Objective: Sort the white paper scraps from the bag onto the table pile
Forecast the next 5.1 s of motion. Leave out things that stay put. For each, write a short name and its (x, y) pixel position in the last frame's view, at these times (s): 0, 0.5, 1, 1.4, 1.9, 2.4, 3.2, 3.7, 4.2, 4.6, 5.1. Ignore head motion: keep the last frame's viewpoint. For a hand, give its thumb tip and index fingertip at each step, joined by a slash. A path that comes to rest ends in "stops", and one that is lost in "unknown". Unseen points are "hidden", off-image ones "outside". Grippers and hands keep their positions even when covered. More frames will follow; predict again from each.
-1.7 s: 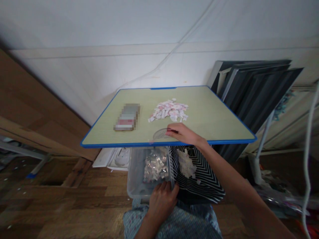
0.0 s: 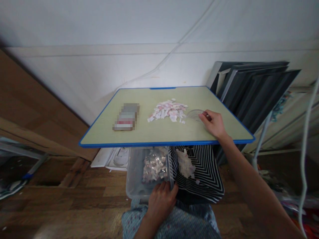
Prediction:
clear plastic protractor: (196, 116) (194, 119) (193, 120) (192, 121) (194, 119) (193, 121) (191, 123) (192, 131) (193, 133) (188, 125) (193, 133)
white paper scrap: (183, 122) (183, 122) (183, 122) (182, 123) (181, 125) (181, 125) (181, 128) (181, 139) (183, 143) stops
right hand: (199, 116)/(203, 121) (197, 119)/(204, 124) (196, 119)/(203, 125) (196, 120)/(202, 125) (197, 118)/(204, 124) (196, 119)/(204, 125) (195, 122)/(203, 127) (193, 129)/(202, 132) (193, 130)/(201, 134) (191, 125)/(197, 131) (193, 130)/(201, 134)

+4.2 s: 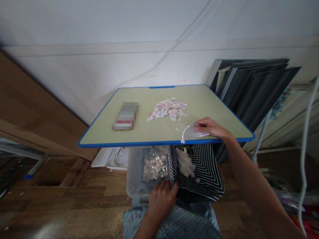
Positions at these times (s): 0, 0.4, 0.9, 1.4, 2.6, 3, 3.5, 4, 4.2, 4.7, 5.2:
clear plastic protractor: (193, 132) (187, 124) (192, 132) (193, 131) (193, 118) (189, 120) (183, 126) (160, 131) (159, 131) (149, 131) (149, 135)
right hand: (193, 129)/(201, 132) (191, 124)/(197, 129) (193, 129)/(201, 132) (193, 128)/(200, 132) (197, 116)/(202, 123) (194, 120)/(201, 126) (186, 125)/(196, 131) (163, 131)/(172, 134) (163, 132)/(172, 134) (151, 130)/(159, 132) (152, 134)/(161, 136)

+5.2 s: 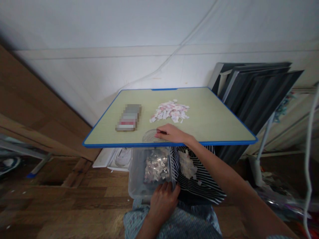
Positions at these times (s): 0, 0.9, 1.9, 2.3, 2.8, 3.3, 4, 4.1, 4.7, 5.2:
clear plastic protractor: (152, 137) (198, 113) (197, 114) (199, 114) (202, 124) (200, 124) (198, 121) (197, 120) (200, 120) (200, 122)
white paper scrap: hidden (187, 117) (187, 117) (189, 118) (192, 132) (191, 132) (189, 129) stops
right hand: (154, 136)/(163, 137) (199, 111)/(201, 114) (200, 113)/(206, 118) (201, 113)/(207, 118) (201, 121)/(207, 125) (200, 122)/(207, 126) (199, 118)/(206, 123) (199, 118)/(205, 122) (201, 118)/(206, 122) (200, 120)/(206, 124)

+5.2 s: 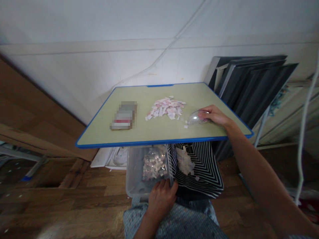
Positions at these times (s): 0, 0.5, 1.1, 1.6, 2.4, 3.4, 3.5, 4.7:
clear plastic protractor: (196, 118) (196, 118) (195, 118) (194, 120) (189, 119) (193, 121) (193, 121) (183, 125)
right hand: (197, 116)/(202, 120) (197, 115)/(201, 119) (196, 116)/(200, 120) (196, 118)/(197, 122) (191, 118)/(198, 120) (194, 120)/(201, 121) (193, 120)/(200, 121) (183, 123)/(191, 123)

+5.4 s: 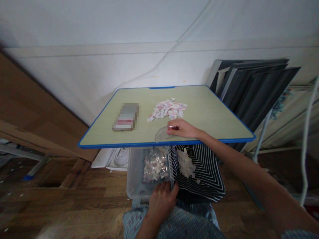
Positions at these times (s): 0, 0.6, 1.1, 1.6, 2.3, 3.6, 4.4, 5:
clear plastic protractor: (164, 135) (166, 130) (167, 135) (170, 142) (167, 148) (193, 127) (192, 129) (196, 121)
right hand: (167, 132)/(174, 133) (169, 130)/(177, 132) (168, 134)/(177, 134) (174, 144)/(176, 144) (172, 150)/(175, 149) (194, 124)/(193, 127) (195, 127)/(194, 130) (198, 118)/(201, 124)

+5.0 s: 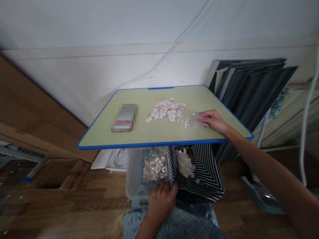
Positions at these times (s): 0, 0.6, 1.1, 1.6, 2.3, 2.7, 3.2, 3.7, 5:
clear plastic protractor: (195, 121) (197, 118) (196, 123) (197, 128) (199, 128) (197, 131) (198, 130) (198, 130) (194, 117)
right hand: (197, 118)/(200, 123) (198, 116)/(203, 121) (196, 119)/(201, 124) (197, 125)/(202, 129) (199, 125)/(201, 128) (196, 127)/(201, 131) (197, 127)/(201, 131) (197, 126)/(201, 130) (196, 116)/(199, 121)

